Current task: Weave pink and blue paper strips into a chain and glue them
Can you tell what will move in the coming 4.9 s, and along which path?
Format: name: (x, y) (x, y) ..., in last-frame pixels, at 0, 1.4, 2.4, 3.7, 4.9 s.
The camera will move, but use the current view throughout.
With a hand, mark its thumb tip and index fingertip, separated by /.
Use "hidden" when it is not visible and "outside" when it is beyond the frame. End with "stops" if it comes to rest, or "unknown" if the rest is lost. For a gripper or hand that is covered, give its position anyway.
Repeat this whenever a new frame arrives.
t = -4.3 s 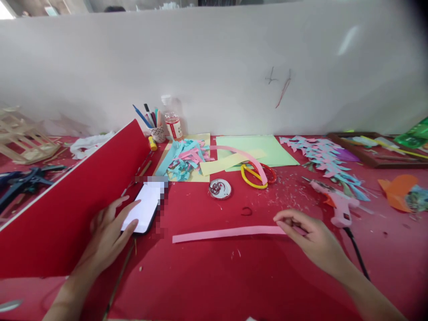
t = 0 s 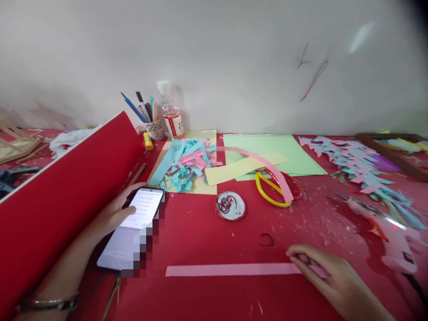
long pink paper strip: (242, 268) (243, 271) (244, 271) (244, 271) (287, 312)
left hand: (137, 205)/(145, 184) (137, 202)/(142, 180) (140, 199)/(143, 183) (145, 217)/(143, 182) (269, 308)/(263, 315)
right hand: (294, 261)/(289, 258) (294, 263)/(287, 259) (294, 263)/(287, 261) (296, 263)/(288, 259) outside

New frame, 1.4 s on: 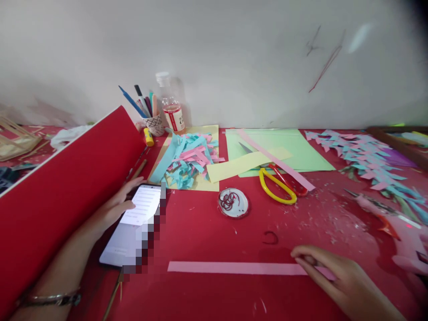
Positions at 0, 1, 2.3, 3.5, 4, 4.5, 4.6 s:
long pink paper strip: (246, 268) (247, 268) (246, 268) (294, 315) (266, 299) (260, 277) (264, 298)
left hand: (138, 199)/(143, 177) (140, 196)/(143, 180) (146, 214)/(143, 178) (275, 311)/(268, 317) (195, 290)/(197, 302) (209, 280)/(207, 293) (230, 290)/(230, 302)
right hand: (299, 261)/(291, 257) (299, 262)/(291, 258) (301, 261)/(293, 257) outside (339, 302)/(351, 318) (316, 286)/(291, 244) (296, 313)/(267, 263)

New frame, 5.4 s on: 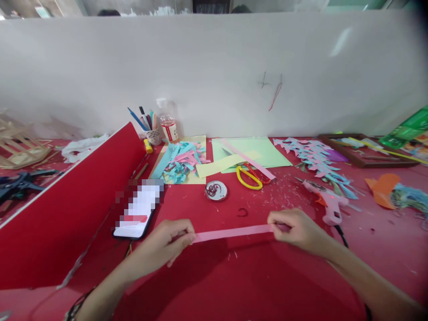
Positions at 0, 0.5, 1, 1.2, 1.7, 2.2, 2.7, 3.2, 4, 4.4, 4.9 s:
long pink paper strip: (231, 233) (229, 223) (223, 229) (223, 237) (232, 231) (235, 232) (226, 238) (222, 223) (247, 253) (232, 240) (221, 239)
left hand: (194, 234)/(186, 247) (194, 236)/(188, 242) (212, 232)/(209, 238) (200, 236)/(200, 243) (213, 238)/(215, 217) (201, 233)/(188, 245) (201, 238)/(188, 249) (212, 226)/(221, 217) (233, 187)/(229, 193) (221, 159)/(219, 173) (216, 157)/(213, 172)
right hand: (273, 228)/(277, 236) (266, 215)/(257, 191) (223, 230)/(231, 238) (228, 233)/(240, 245) (239, 232)/(243, 241) (274, 222)/(277, 231) (300, 184)/(300, 191) (235, 228)/(240, 236) (225, 176)/(232, 185) (224, 158)/(228, 168) (220, 161)/(224, 170)

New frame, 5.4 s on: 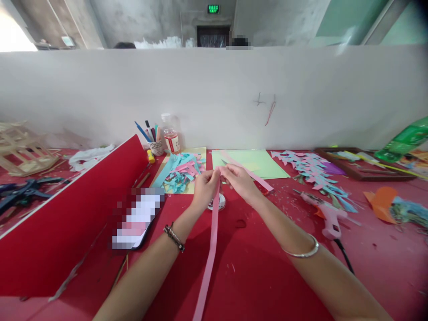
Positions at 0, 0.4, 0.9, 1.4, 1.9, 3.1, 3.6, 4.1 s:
long pink paper strip: (213, 243) (209, 239) (209, 236) (220, 239) (234, 216) (238, 200) (220, 217) (221, 214)
left hand: (220, 169)/(223, 184) (227, 171)/(224, 183) (218, 165)/(219, 179) (218, 168)/(213, 182) (215, 165)/(216, 178) (221, 170)/(220, 181) (217, 168)/(212, 181) (221, 170)/(218, 181)

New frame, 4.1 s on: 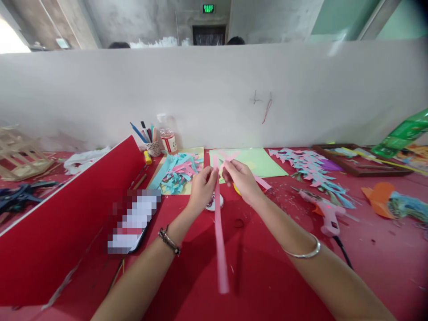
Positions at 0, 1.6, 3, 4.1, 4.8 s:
long pink paper strip: (218, 214) (221, 188) (220, 197) (223, 187) (223, 191)
left hand: (217, 169)/(215, 181) (184, 170)/(180, 179) (215, 168)/(213, 180) (218, 167)/(216, 181) (214, 166)/(213, 180)
right hand: (223, 162)/(225, 175) (222, 169)/(225, 179) (219, 169)/(224, 182) (223, 165)/(226, 178) (222, 168)/(228, 180)

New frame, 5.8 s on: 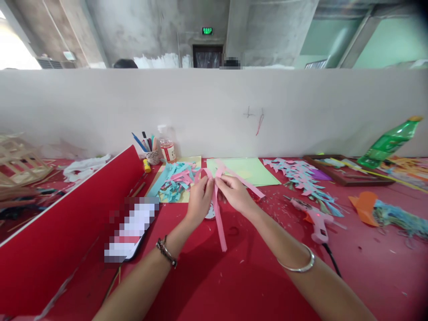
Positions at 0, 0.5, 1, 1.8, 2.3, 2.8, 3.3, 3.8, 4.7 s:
long pink paper strip: (215, 196) (219, 213) (223, 235) (222, 234) (222, 232) (222, 232) (222, 233) (222, 235) (221, 229)
left hand: (212, 179)/(211, 191) (218, 209)/(220, 219) (218, 223)/(218, 238) (222, 229)/(220, 242) (220, 230)/(220, 243) (221, 232)/(223, 245) (222, 230)/(224, 242) (220, 228)/(219, 245) (222, 231)/(227, 247)
right hand: (215, 178)/(220, 192) (219, 193)/(222, 207) (226, 222)/(231, 237) (225, 230)/(228, 245) (222, 230)/(226, 245) (221, 230)/(223, 244) (223, 228)/(224, 243) (222, 230)/(227, 247) (220, 231)/(225, 244)

